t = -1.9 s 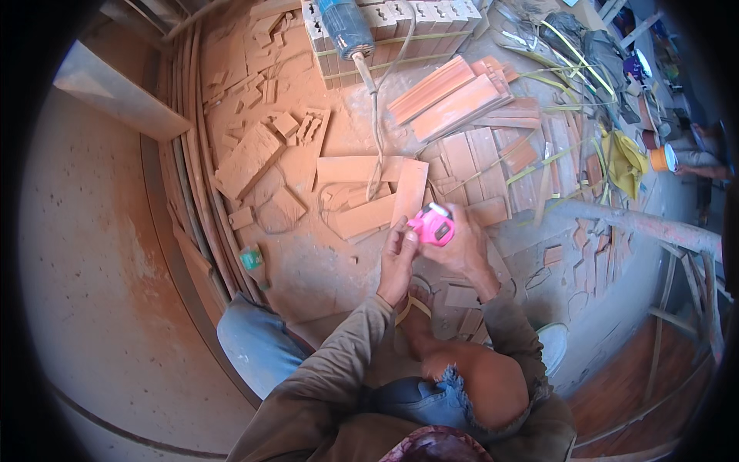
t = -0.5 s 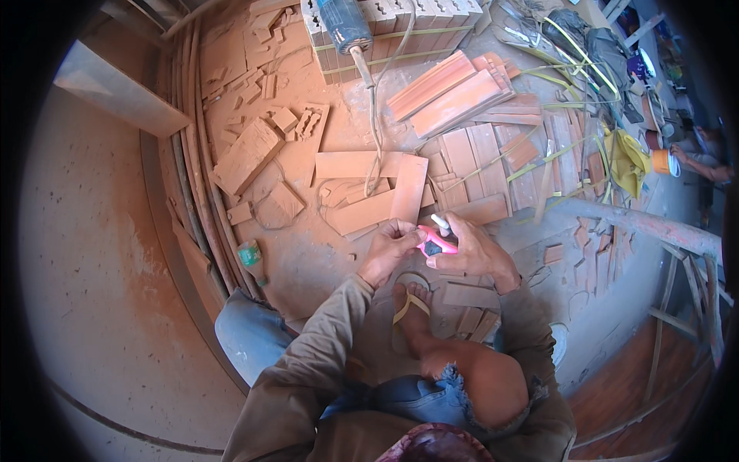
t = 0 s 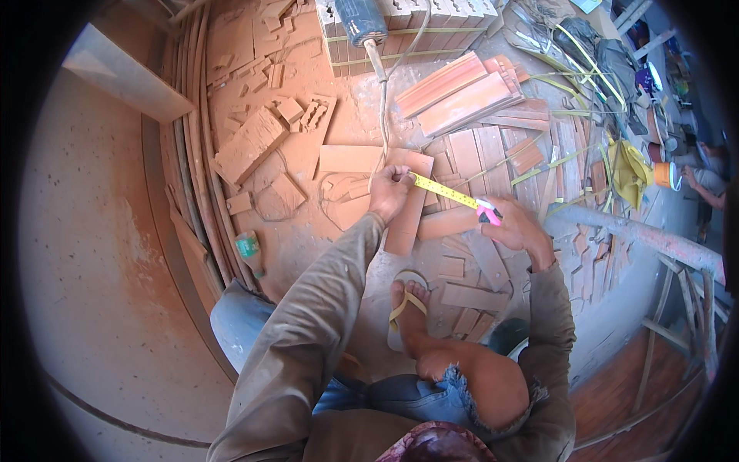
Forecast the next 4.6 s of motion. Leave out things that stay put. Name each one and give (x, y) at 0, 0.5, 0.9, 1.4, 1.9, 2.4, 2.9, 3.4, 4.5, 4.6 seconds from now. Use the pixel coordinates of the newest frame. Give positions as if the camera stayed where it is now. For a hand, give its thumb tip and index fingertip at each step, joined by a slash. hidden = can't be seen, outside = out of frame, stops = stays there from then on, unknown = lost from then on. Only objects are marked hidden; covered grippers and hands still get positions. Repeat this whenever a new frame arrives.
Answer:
pink tape measure: (488, 214) (483, 182) stops
black marker pen: hidden hidden hidden hidden hidden (465, 184) (411, 206) (391, 208) (419, 200) (419, 200)
terracotta tile: (410, 204) (421, 192) (418, 191) (420, 193) (431, 196) stops
left hand: (410, 175)/(408, 172) (406, 211)/(401, 193) (409, 220)/(403, 196) (409, 221)/(403, 197) (434, 217)/(427, 194) (470, 188)/(468, 187) (384, 222)/(383, 220) (376, 236)/(381, 230) (421, 197)/(418, 202) (421, 197)/(420, 203)
right hand: (482, 230)/(481, 202) (479, 199)/(477, 183) (478, 196)/(479, 171) (477, 203)/(477, 172) stops

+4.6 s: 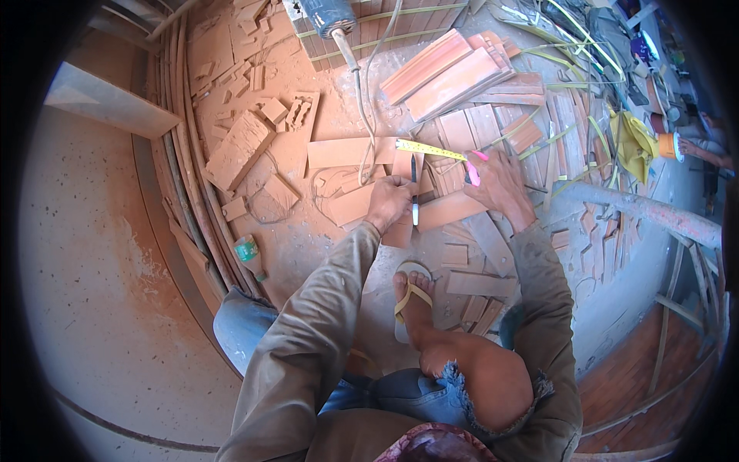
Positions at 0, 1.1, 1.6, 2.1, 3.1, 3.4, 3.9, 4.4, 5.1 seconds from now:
pink tape measure: (475, 169) (473, 169) (473, 168) (473, 168) (485, 194) (465, 239) stops
black marker pen: (413, 188) (414, 184) (414, 183) (413, 184) (369, 254) (372, 261) (382, 265) (387, 261) (392, 258)
left hand: (415, 186)/(414, 192) (416, 183)/(416, 189) (416, 182)/(415, 189) (415, 180)/(416, 189) (369, 254)/(374, 252) (372, 261)/(376, 261) (382, 264)/(384, 264) (388, 261)/(390, 263) (395, 258)/(398, 257)
right hand: (471, 186)/(469, 154) (472, 186)/(470, 152) (472, 185)/(470, 152) (470, 185)/(469, 153) (484, 211)/(481, 175) (463, 256)/(460, 228) stops

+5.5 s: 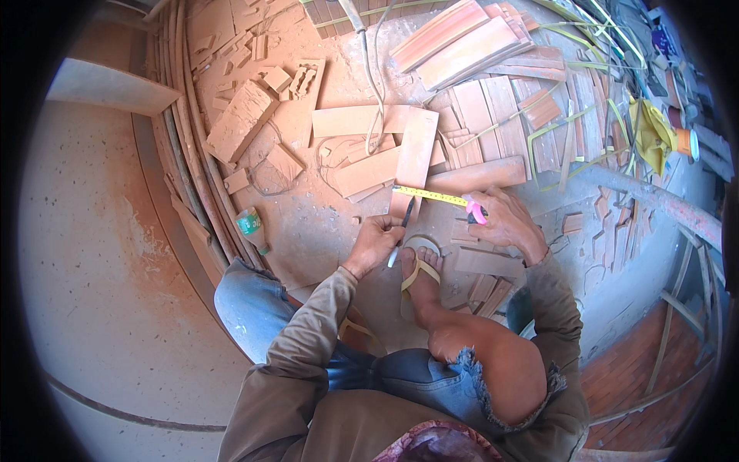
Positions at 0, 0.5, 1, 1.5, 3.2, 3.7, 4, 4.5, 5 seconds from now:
pink tape measure: (476, 211) (477, 211) (478, 210) (517, 178) (568, 144) stops
black marker pen: (401, 231) (403, 230) (396, 236) (388, 221) (493, 183) (563, 141) (497, 16) outside (499, 218)
terracotta tile: (476, 177) (476, 177) (476, 177) (476, 177) (476, 185) (524, 140) (519, 137) stops
terracotta tile: (439, 35) (439, 35) (439, 35) (439, 35) (439, 35) (439, 35) (439, 35) (439, 34) (435, 144)
left hand: (402, 230)/(406, 230) (404, 229)/(409, 227) (397, 233)/(404, 231) (386, 225)/(391, 222) (395, 208)/(399, 206) (417, 211)/(420, 208) (417, 210)/(420, 208) (420, 208)/(423, 203) (414, 191)/(430, 196)
right hand: (474, 231)/(470, 199) (473, 230)/(470, 197) (475, 228)/(472, 199) (504, 195)/(531, 148) (516, 192)/(514, 183) (547, 158)/(554, 151) (491, 39)/(507, 23) (466, 24)/(479, 20) (478, 184)/(487, 190)

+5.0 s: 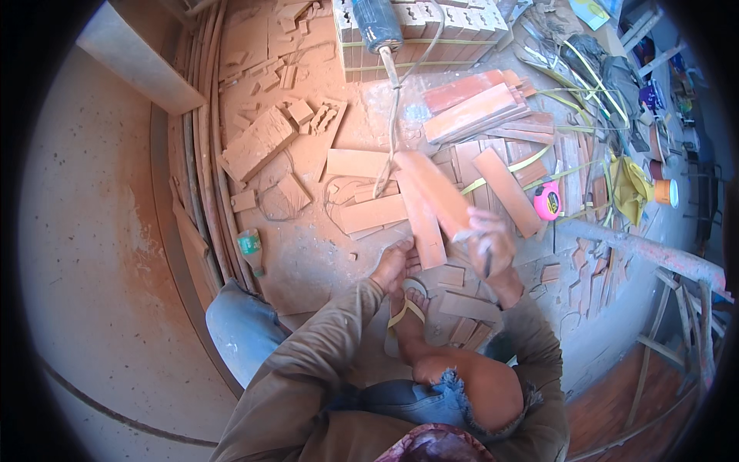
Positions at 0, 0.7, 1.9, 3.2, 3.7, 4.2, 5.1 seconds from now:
black marker pen: (487, 261) (421, 291) (403, 268) (404, 268) stops
terracotta tile: (436, 194) (407, 229) (398, 219) stops
left hand: (408, 236)/(421, 242) (408, 227)/(409, 221) (403, 215)/(402, 223) stops
right hand: (471, 232)/(479, 237) (428, 285)/(437, 276) (405, 272)/(420, 265) stops

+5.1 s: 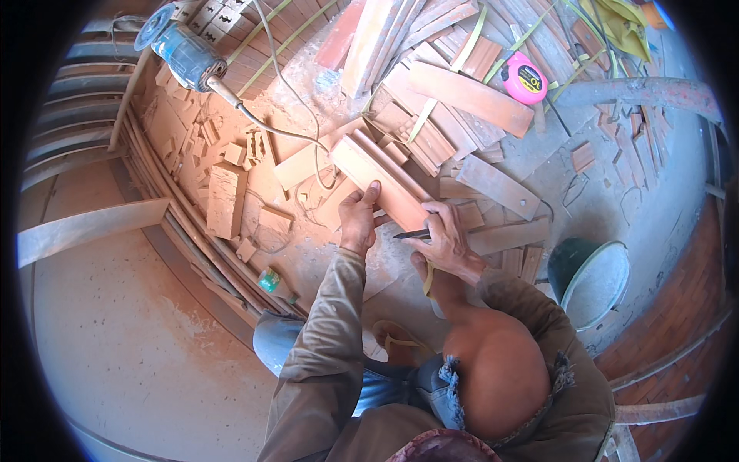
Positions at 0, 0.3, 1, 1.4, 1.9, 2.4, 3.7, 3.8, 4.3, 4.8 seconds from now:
black marker pen: (412, 234) (414, 235) (426, 234) (437, 217) (391, 147) (384, 148) (380, 150) (383, 152) (417, 186) (435, 205)
right hand: (410, 240)/(427, 223) (409, 241)/(424, 221) (414, 238)/(431, 224) (424, 219)/(440, 208) (410, 155)/(404, 144) (399, 153)/(394, 145) (391, 153)/(391, 147) (394, 156)/(395, 151) (434, 193)/(435, 191) (450, 211)/(450, 206)

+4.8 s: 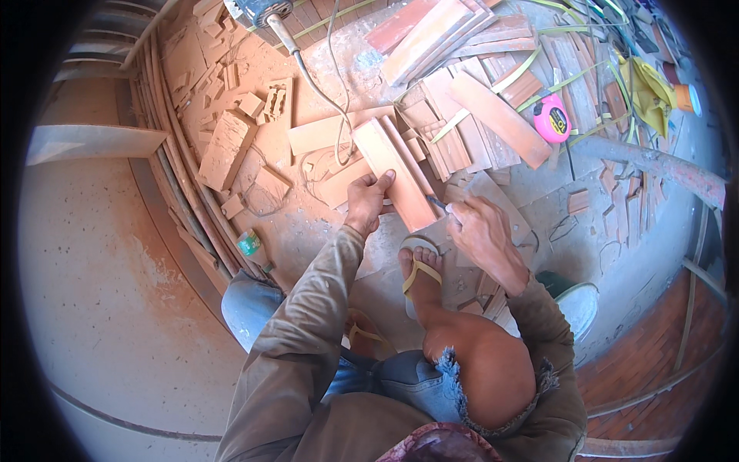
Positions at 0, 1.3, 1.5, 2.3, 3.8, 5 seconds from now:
black marker pen: (443, 208) (419, 193) (480, 152) (510, 97) (425, 176) (395, 220)
terracotta tile: (411, 163) (388, 136) (396, 164) (401, 168) stops
terracotta tile: (395, 174) (403, 187) (441, 152) (496, 97) (507, 107) (507, 107)
left hand: (391, 170)/(393, 180) (408, 204)/(411, 204) (418, 194)/(419, 192) (387, 262)/(394, 268) (371, 228)/(377, 228) (374, 234)/(374, 229)
right hand: (456, 217)/(457, 213) (417, 240)/(441, 207) (456, 199)/(479, 176) (513, 128)/(528, 117) (436, 176)/(428, 164) (421, 221)/(410, 211)

